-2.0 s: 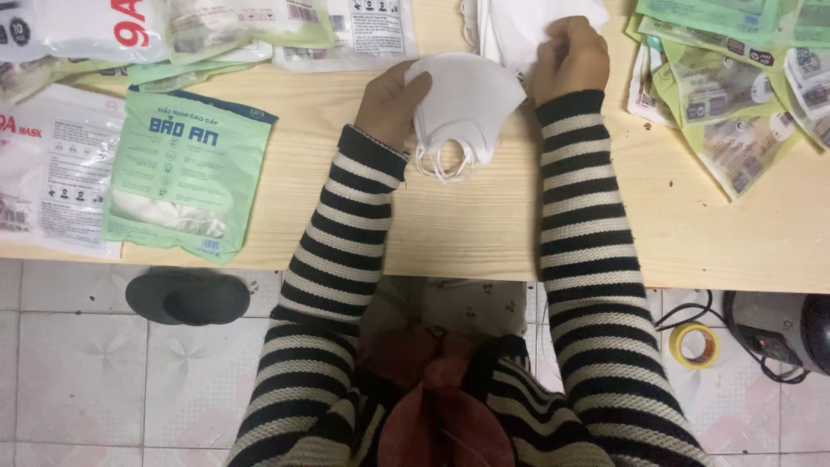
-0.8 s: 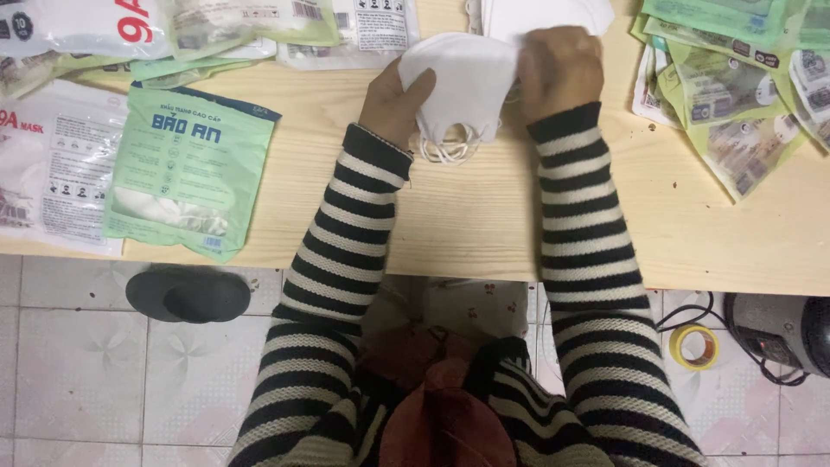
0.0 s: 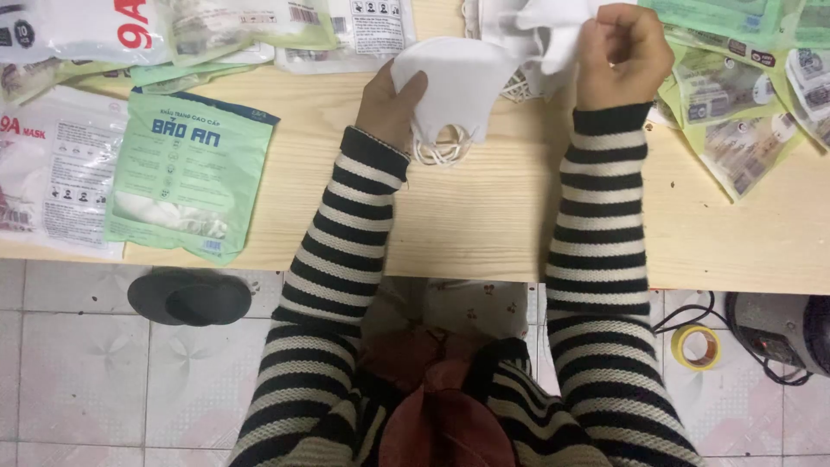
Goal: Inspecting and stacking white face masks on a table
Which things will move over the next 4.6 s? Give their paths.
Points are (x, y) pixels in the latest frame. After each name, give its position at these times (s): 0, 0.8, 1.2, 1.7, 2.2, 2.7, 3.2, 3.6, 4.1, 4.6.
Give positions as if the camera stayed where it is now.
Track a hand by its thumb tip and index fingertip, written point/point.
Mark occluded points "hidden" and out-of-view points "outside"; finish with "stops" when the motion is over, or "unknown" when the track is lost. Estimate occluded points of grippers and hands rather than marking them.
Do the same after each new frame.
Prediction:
stack of white face masks: (451, 91) (449, 101) (460, 101) (452, 97) (449, 102) (459, 104) (454, 101) (450, 103) (460, 103) (464, 109)
white face mask: (555, 29) (452, 86) (464, 88) hidden hidden hidden hidden hidden hidden hidden
white face mask: hidden (540, 26) (534, 23) (539, 25) (451, 87) (461, 92) hidden hidden hidden hidden
white face mask: hidden hidden hidden hidden (544, 28) (533, 26) (542, 30) (453, 87) (462, 90) (466, 96)
left hand: (422, 73)/(427, 56) (428, 72)/(437, 58) (429, 75)/(438, 64) (421, 71)/(430, 59) (409, 46)/(441, 74) (432, 78)/(441, 69) (427, 75)/(434, 65) (407, 52)/(432, 59) (430, 76)/(441, 66) (436, 82)/(444, 71)
right hand: (596, 22)/(596, 21) (477, 94)/(481, 96) (540, 58)/(544, 42) (577, 30)/(582, 29) (474, 105)/(479, 99) (535, 60)/(544, 36) (570, 32)/(573, 32) (479, 98)/(481, 96) (554, 48)/(552, 42) (559, 63)/(553, 58)

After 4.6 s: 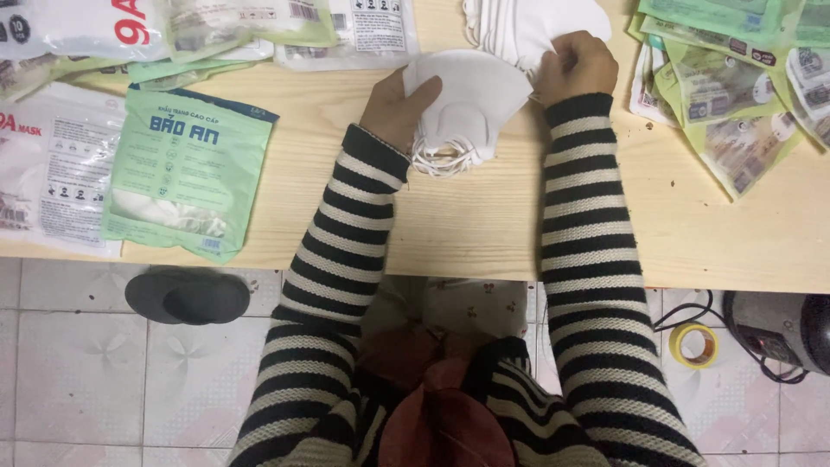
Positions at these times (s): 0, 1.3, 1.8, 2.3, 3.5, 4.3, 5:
white face mask: (550, 26) (458, 88) (473, 100) (468, 98) hidden hidden hidden
white face mask: hidden (554, 29) (546, 25) (553, 32) (466, 97) (463, 95) hidden
white face mask: hidden hidden hidden hidden (544, 20) (556, 34) (482, 80)
left hand: (436, 79)/(445, 68) (428, 82)/(422, 29) (433, 91)/(458, 65) (435, 86)/(450, 77) (435, 72)/(449, 70) (426, 73)/(434, 61) (423, 61)/(447, 61)
right hand: (560, 60)/(554, 55) (458, 104)/(472, 113) (546, 50)/outside (583, 37)/(605, 13) (510, 58)/(528, 58) (614, 13)/(615, 28) (530, 36)/(543, 39)

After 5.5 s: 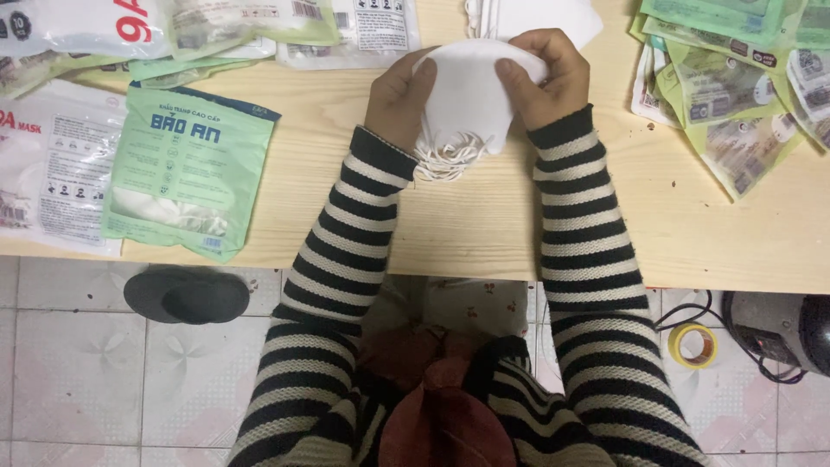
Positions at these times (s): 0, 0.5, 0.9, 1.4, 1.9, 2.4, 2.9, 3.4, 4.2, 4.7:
white face mask: (475, 88) (464, 87) (460, 98) (462, 92) hidden hidden hidden hidden hidden hidden
white face mask: hidden (531, 22) (545, 31) (581, 32) (473, 86) (468, 94) (467, 97) hidden hidden hidden
white face mask: hidden hidden hidden hidden (539, 21) (537, 30) (535, 36) (543, 59) (468, 95) (469, 96)
left hand: (430, 63)/(444, 50) (426, 61)/(434, 51) (434, 89)/(415, 32) (422, 76)/(400, 20) (426, 53)/(401, 23) (434, 79)/(403, 23) (426, 78)/(417, 44) (413, 64)/(410, 38) (431, 78)/(405, 30) (429, 78)/(403, 32)
right hand: (500, 58)/(514, 50) (552, 29)/(554, 31) (551, 50)/outside (640, 3)/(649, 15) (514, 58)/(523, 63) (554, 42)/(596, 6) (579, 41)/(585, 38) (586, 30)/(599, 32) (554, 43)/(597, 7) (581, 38)/(581, 40)

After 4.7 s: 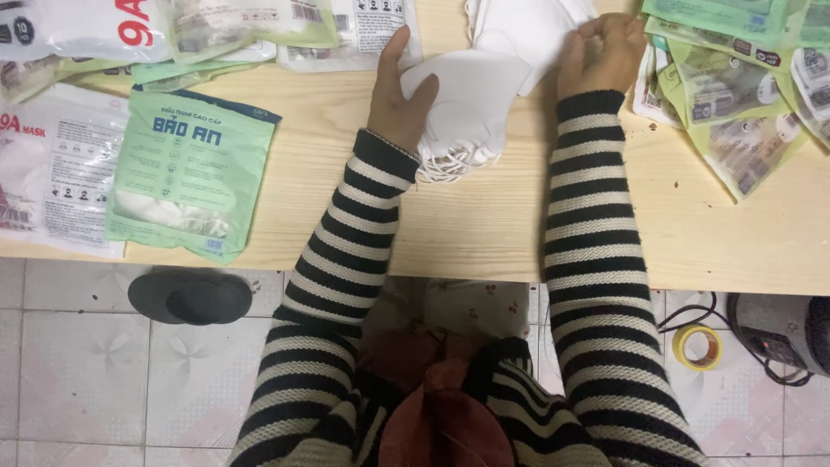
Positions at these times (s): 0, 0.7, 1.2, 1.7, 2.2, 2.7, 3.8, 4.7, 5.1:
white face mask: (532, 31) (482, 94) (469, 101) (467, 101) (467, 100) hidden hidden hidden hidden
white face mask: hidden (526, 21) (526, 21) (521, 29) (559, 30) (503, 61) (473, 104) hidden hidden
white face mask: hidden hidden hidden hidden hidden hidden (508, 39) (475, 92) (472, 95)
left hand: (429, 77)/(403, 31) (414, 48)/(402, 28) (435, 77)/(406, 27) (433, 79)/(404, 31) (432, 77)/(404, 29) (412, 47)/(402, 27) (435, 80)/(411, 32) (442, 71)/(408, 30) (442, 80)/(409, 31)
right hand: (583, 35)/(583, 37) (525, 56)/(540, 58) (548, 31)/(552, 44) (548, 48)/(579, 18) outside/(637, 11) (542, 32)/(551, 39) (536, 43)/(566, 11) (512, 62)/(523, 69) (545, 62)/(563, 29)

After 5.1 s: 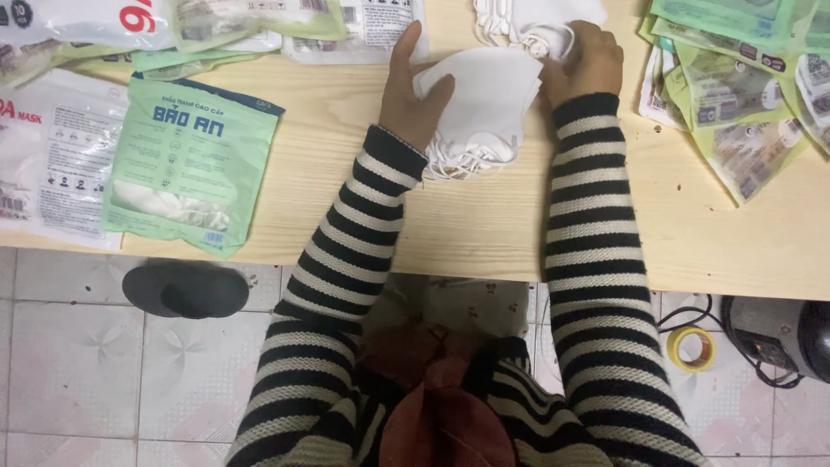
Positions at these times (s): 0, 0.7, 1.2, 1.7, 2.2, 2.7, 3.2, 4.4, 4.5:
stack of white face masks: (476, 108) (473, 107) (464, 124) (468, 115) (462, 87) (459, 104) (480, 106) (478, 107) (483, 114)
white face mask: (551, 21) (573, 23) (470, 84) (474, 94) hidden hidden hidden hidden hidden
bunch of white face masks: hidden hidden hidden hidden (467, 67) (391, 55) hidden hidden hidden
white face mask: hidden hidden hidden hidden hidden hidden (544, 15) (482, 94) (486, 100)
left hand: (447, 78)/(416, 27) (437, 78)/(414, 34) (435, 68)/(411, 34) (418, 64)/(411, 34) (419, 54)/(385, 7) (350, 36)/outside (442, 84)/(415, 12) (447, 70)/(461, 75) (453, 76)/(466, 72)
right hand: (550, 62)/(568, 30) (634, 17)/(641, 19) (490, 133)/(497, 130) (494, 157)/(501, 151) (567, 53)/(563, 60) (460, 118)/(489, 69) (557, 46)/(598, 2) (574, 26)/(576, 28) (563, 33)/(594, 5)

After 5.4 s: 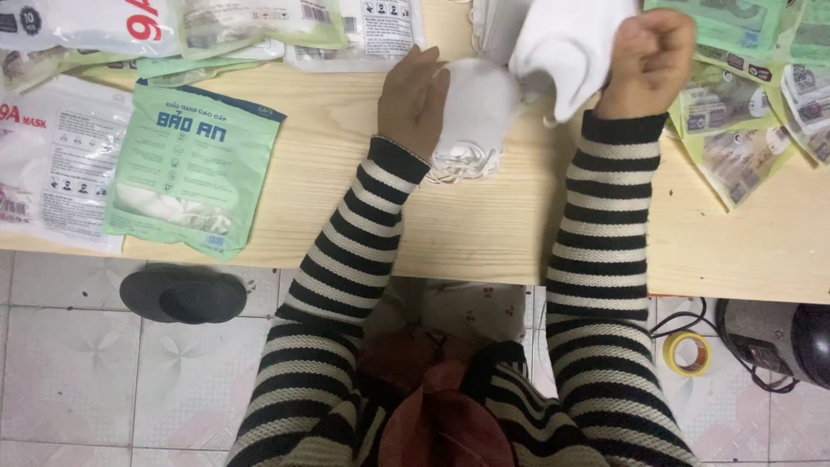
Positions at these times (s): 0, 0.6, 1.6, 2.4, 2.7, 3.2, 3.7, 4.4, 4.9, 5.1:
white face mask: (568, 45) (478, 91) (469, 95) (468, 97) (468, 98) hidden hidden hidden hidden hidden
white face mask: hidden (535, 19) (537, 35) (539, 37) (533, 39) (530, 63) (475, 100) (468, 104) (478, 104) (476, 105)
left hand: (441, 77)/(448, 67) (432, 64)/(450, 50) (423, 61)/(437, 67) (423, 64)/(435, 69) (422, 64)/(436, 66) (425, 69)/(433, 63) (436, 68)/(451, 63) (438, 72)/(445, 51) stops
right hand: (623, 18)/(638, 24) (521, 55)/(531, 64) (553, 59)/(590, 19) (556, 63)/(591, 21) (576, 47)/(574, 42) (575, 40)/(579, 49) (509, 65)/(521, 74) (501, 76)/(511, 82) (539, 61)/(594, 19) (542, 62)/(598, 18)

